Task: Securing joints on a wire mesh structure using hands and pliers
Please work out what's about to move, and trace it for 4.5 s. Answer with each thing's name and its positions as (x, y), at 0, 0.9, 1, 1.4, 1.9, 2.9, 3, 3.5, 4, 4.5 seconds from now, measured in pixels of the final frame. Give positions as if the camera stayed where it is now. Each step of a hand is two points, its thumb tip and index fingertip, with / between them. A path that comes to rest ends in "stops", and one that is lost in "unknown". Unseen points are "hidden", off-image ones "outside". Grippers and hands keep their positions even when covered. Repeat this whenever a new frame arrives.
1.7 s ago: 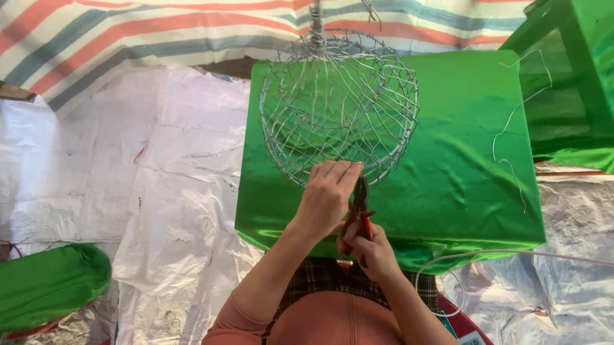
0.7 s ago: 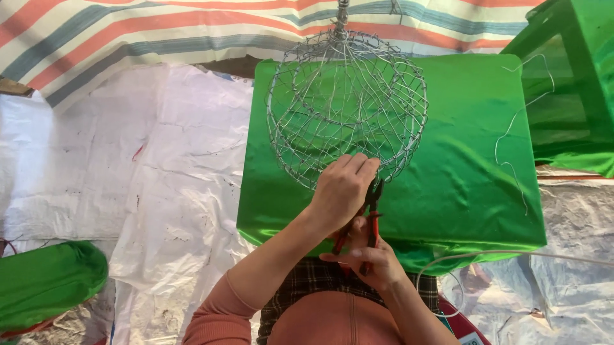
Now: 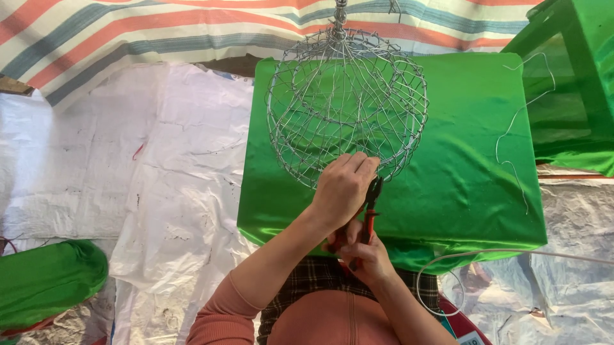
round wire mesh cage: (347, 112) (347, 111) (347, 110) (345, 111) (344, 106) (343, 117) (343, 114) (339, 112) (337, 118) (335, 117)
red and black pliers: (367, 215) (366, 215) (366, 214) (369, 213) (374, 219) (434, 182) (440, 176) stops
left hand: (372, 172)/(376, 159) (372, 171)/(376, 160) (372, 171)/(375, 162) (374, 172)/(377, 160) (370, 170)/(378, 155) (359, 184)/(373, 170) (360, 187)/(377, 167) (343, 174)/(345, 160) (339, 187)/(350, 184) (355, 187)/(347, 188)
right hand: (345, 250)/(353, 243) (341, 249)/(346, 236) (341, 250)/(348, 239) (341, 234)/(343, 236) (358, 255)/(353, 236) (419, 201)/(435, 185) (402, 198)/(406, 190) (366, 182)/(392, 165) (372, 184)/(386, 171) (383, 171)/(399, 161)

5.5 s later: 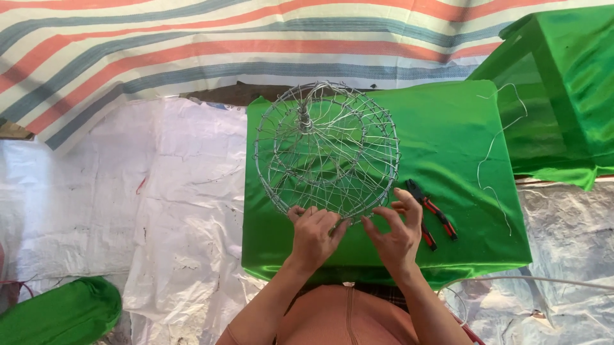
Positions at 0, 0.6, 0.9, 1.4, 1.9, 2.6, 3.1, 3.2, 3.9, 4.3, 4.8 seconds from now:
left hand: (353, 219)/(341, 222) (355, 216)/(343, 221) (355, 200)/(346, 201) (361, 215)/(346, 215) (363, 214)/(340, 221) (333, 219)/(338, 204) (334, 212)/(325, 195) (340, 213)/(332, 197) (343, 209)/(334, 210) stops
right hand: (364, 214)/(376, 210) (375, 211)/(379, 209) (387, 220)/(389, 216) (347, 233)/(358, 202) (351, 227)/(348, 237) (371, 233)/(369, 220) (352, 230)/(355, 201) (347, 230)/(353, 192) (357, 214)/(351, 197) (340, 176)/(346, 188) (345, 174)/(351, 189)

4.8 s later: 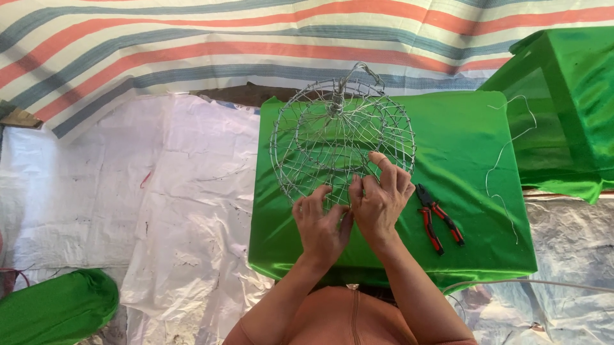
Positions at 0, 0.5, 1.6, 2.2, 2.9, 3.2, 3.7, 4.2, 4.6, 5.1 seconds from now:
red and black pliers: (434, 214) (434, 214) (430, 209) (443, 231) (361, 226) (360, 222) (361, 221) (359, 221) (359, 224) (379, 242)
left hand: (352, 207)/(346, 211) (353, 144)/(313, 106) (352, 150)/(316, 108) (357, 154)/(317, 114) (348, 175)/(311, 133) (352, 171)/(311, 133) (353, 167)/(311, 132) (353, 165)/(311, 133) (352, 166)/(314, 133) (319, 160)/(291, 134)
right hand: (359, 172)/(363, 188) (351, 183)/(354, 183) (422, 229)/(436, 228) (446, 245)/(437, 233) (372, 260)/(363, 244) (372, 255)/(366, 241) (368, 254)/(371, 247) (364, 256)/(367, 254) (365, 259)/(366, 257) (377, 280)/(371, 266)

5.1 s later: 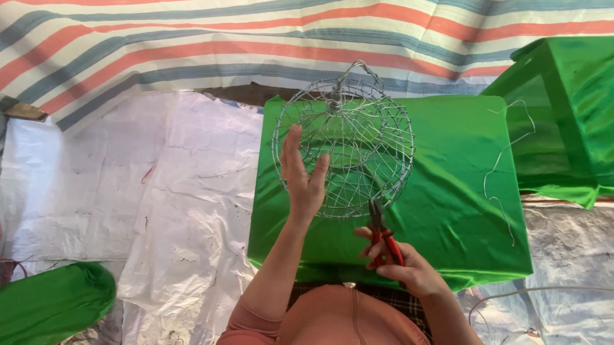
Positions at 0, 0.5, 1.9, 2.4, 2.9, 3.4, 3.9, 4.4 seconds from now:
red and black pliers: (382, 236) (409, 224) (436, 241) stops
left hand: (326, 155)/(299, 129) (371, 177)/(344, 158) (364, 175)/(347, 147) (362, 174)/(351, 147) (360, 177)/(347, 148) (357, 179)/(343, 146) (359, 176)/(349, 156) (344, 148)/(353, 143)
right hand: (379, 275)/(373, 262) (397, 259)/(393, 246) (361, 180)/(359, 159) (360, 170)/(354, 153) (357, 172)/(351, 159) (356, 176)/(349, 157) (362, 174)/(355, 156) (362, 176)/(355, 157)

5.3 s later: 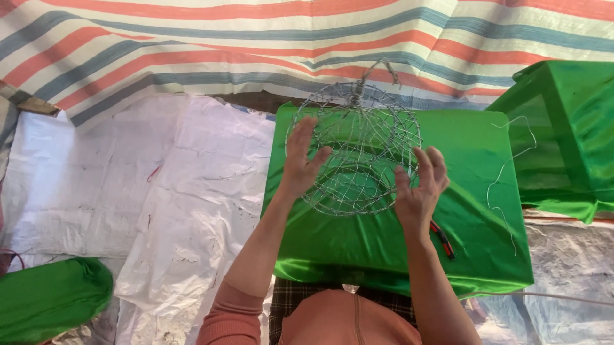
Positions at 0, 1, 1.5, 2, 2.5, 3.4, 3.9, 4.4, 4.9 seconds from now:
round wire mesh cage: (353, 149) (354, 160) (355, 159) (354, 158) (356, 159) (357, 161) (361, 152) (359, 162) (355, 161)
left hand: (331, 148)/(315, 116) (368, 189)/(328, 141) (365, 186)/(329, 142) (366, 186)/(328, 141) (364, 202)/(326, 155) (360, 235)/(356, 209) (369, 220)/(364, 190) (370, 237)/(363, 208) (345, 235)/(349, 223)
right hand: (398, 166)/(413, 147) (365, 198)/(388, 181) (368, 189)/(379, 185) (391, 204)/(401, 199) (360, 217)/(379, 206) (384, 222)/(396, 210) (375, 213)/(401, 196) (376, 225)/(392, 207) (374, 222)/(393, 208)

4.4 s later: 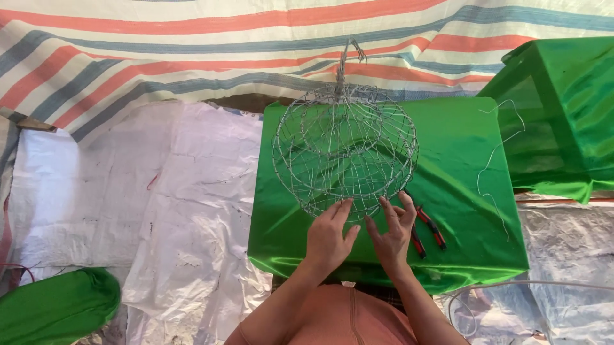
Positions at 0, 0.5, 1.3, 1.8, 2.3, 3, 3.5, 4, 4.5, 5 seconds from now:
round wire mesh cage: (345, 152) (340, 153) (342, 147) (347, 140) (344, 140) (352, 131) (350, 130) (348, 133) (352, 142) (355, 147)
left hand: (358, 228)/(351, 199) (332, 227)/(336, 214) (352, 210)/(328, 200) (344, 198)/(330, 199) (330, 193)/(330, 191) (348, 176)/(348, 172) (348, 176)/(348, 173) (342, 176)/(345, 172) (344, 200)/(354, 185) (324, 215)/(324, 204)
right hand: (366, 215)/(381, 196) (363, 213)/(381, 197) (363, 227)/(363, 217) (353, 216)/(347, 209) (364, 219)/(365, 212) (364, 201)/(389, 194) (368, 199)/(381, 196) (381, 207)/(386, 203) (381, 205)/(385, 199) (387, 215)/(391, 212)

